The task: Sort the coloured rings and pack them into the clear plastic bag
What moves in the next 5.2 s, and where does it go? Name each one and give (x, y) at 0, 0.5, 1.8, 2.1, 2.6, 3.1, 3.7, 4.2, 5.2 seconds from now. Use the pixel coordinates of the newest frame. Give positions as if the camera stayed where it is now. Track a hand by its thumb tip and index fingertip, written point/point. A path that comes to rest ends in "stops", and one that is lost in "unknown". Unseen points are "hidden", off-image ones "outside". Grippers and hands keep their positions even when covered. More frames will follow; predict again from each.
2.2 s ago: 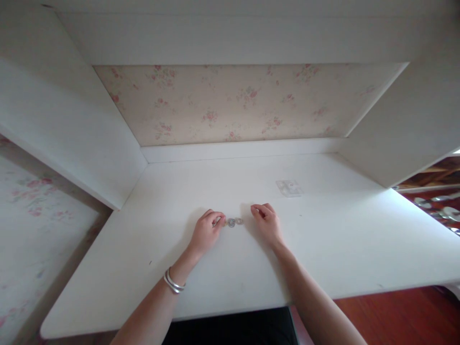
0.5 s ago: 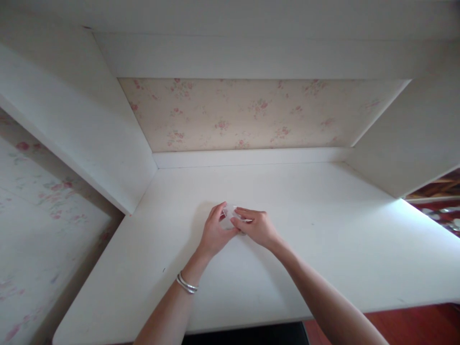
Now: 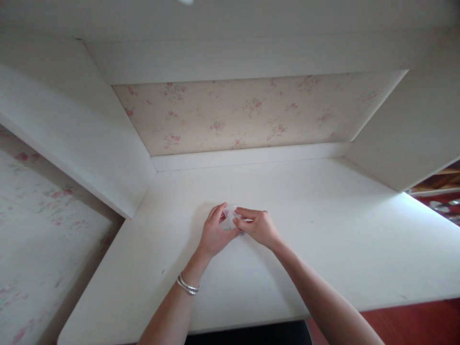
clear plastic compartment box: (229, 218) (237, 214) (229, 208) (232, 210) stops
clear plastic lid: (230, 217) (238, 212) (280, 201) (282, 202) (283, 203) (279, 204) (277, 205) (278, 205) (283, 203)
left hand: (240, 228)/(228, 203) (247, 224)/(239, 199) (232, 219)/(227, 201) (230, 221)/(223, 205) (227, 235)/(228, 232) (225, 232)/(229, 235) (219, 217)/(221, 218) (227, 202)/(227, 202) (216, 217)/(219, 215)
right hand: (237, 220)/(234, 212) (247, 216)/(243, 208) (293, 200)/(289, 197) (294, 201)/(292, 200) (296, 201)/(294, 200) (286, 200)/(285, 199) (284, 200)/(282, 200) (287, 198)/(283, 199) (230, 233)/(227, 232)

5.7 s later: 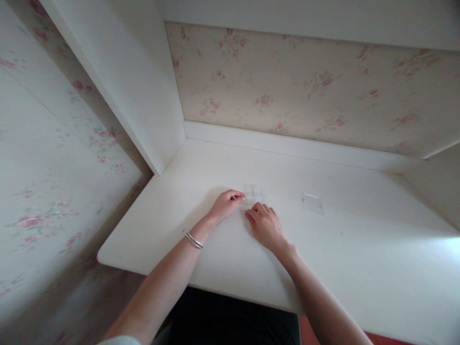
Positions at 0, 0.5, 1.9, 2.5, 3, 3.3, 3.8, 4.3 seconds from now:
left hand: (244, 197)/(247, 197) (247, 205)/(250, 205) (258, 189)/(257, 192) (256, 199)/(258, 198) (255, 200)/(260, 197) (254, 205)/(259, 205) (252, 205)/(257, 207) (254, 212)/(259, 212)
right hand: (250, 214)/(247, 216) (260, 191)/(256, 192) (277, 205)/(269, 199) (283, 203)/(274, 206) (283, 203)/(276, 212) (283, 204)/(275, 206) (261, 217)/(256, 218) (265, 213)/(260, 213)

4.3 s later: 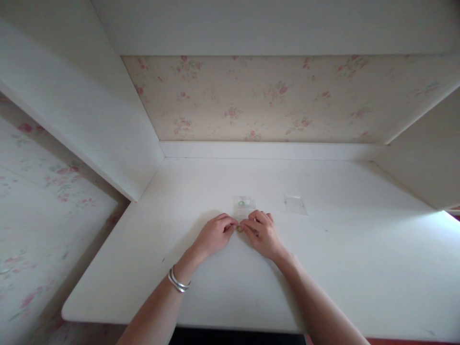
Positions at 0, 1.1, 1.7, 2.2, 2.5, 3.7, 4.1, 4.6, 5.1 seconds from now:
left hand: (234, 226)/(239, 225) (239, 225)/(240, 227) (242, 210)/(241, 210) (235, 214)/(236, 216) (239, 223)/(241, 226) (237, 214)/(237, 215) (242, 208)/(242, 207) (237, 210)/(238, 210) (239, 218)/(241, 218)
right hand: (245, 225)/(241, 226) (253, 216)/(249, 216) (244, 232)/(241, 234) (245, 229)/(242, 232) (250, 220)/(246, 220) (245, 229)/(243, 231) (244, 233)/(243, 238) (247, 226)/(244, 230) (248, 212)/(244, 212)

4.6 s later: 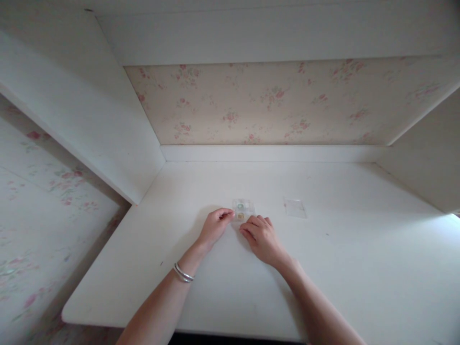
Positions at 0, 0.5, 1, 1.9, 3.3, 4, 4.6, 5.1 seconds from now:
left hand: (234, 213)/(236, 214) (237, 221)/(239, 221) (245, 231)/(247, 232) (248, 239)/(250, 234) (241, 221)/(244, 219) (244, 236)/(247, 235) (243, 230)/(246, 232) (244, 221)/(248, 219)
right hand: (244, 230)/(241, 233) (245, 215)/(242, 216) (260, 214)/(255, 215) (258, 217)/(254, 218) (250, 235)/(247, 237) (254, 217)/(250, 215) (257, 215)/(254, 215) (254, 219)/(252, 220)

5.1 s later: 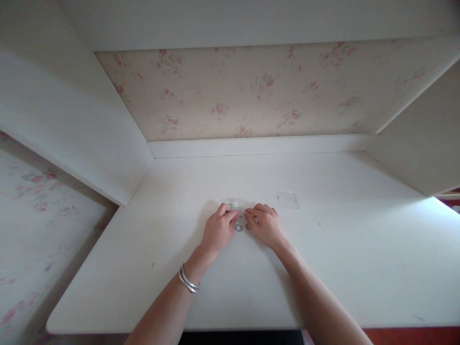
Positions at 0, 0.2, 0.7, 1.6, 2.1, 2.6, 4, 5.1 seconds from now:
left hand: (237, 217)/(240, 214) (231, 215)/(234, 210) (229, 218)/(233, 215) (238, 235)/(239, 237) (234, 218)/(237, 219) (232, 212)/(234, 211) (248, 233)/(253, 234) (238, 219)/(242, 218)
right hand: (247, 214)/(245, 215) (243, 223)/(242, 223) (241, 231)/(239, 235) (249, 212)/(245, 211) (243, 230)/(241, 232) (242, 236)/(242, 242) (252, 210)/(248, 210) (253, 228)/(248, 233)

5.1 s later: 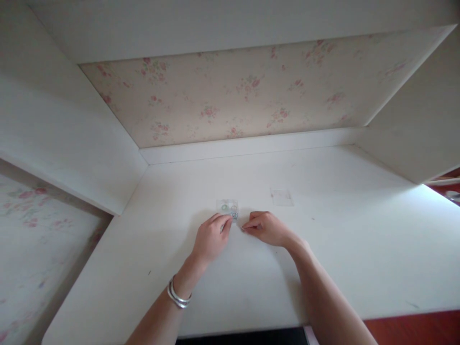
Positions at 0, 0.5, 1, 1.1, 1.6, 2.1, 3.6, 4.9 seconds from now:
reddish-brown ring: (241, 231) (241, 231) (241, 231) (241, 231) (241, 231) (241, 231) (241, 231) (239, 212)
left hand: (230, 220)/(235, 219) (242, 236)/(247, 231) (241, 236)/(244, 238) (241, 235)/(244, 236) (233, 215)/(236, 215) (231, 208)/(233, 208) (237, 230)/(240, 233) (213, 215)/(215, 215)
right hand: (246, 228)/(242, 234) (243, 209)/(239, 209) (239, 204)/(235, 203) (241, 203)/(238, 203) (247, 218)/(246, 221) (248, 234)/(244, 234) (249, 203)/(245, 203) (242, 212)/(239, 214)

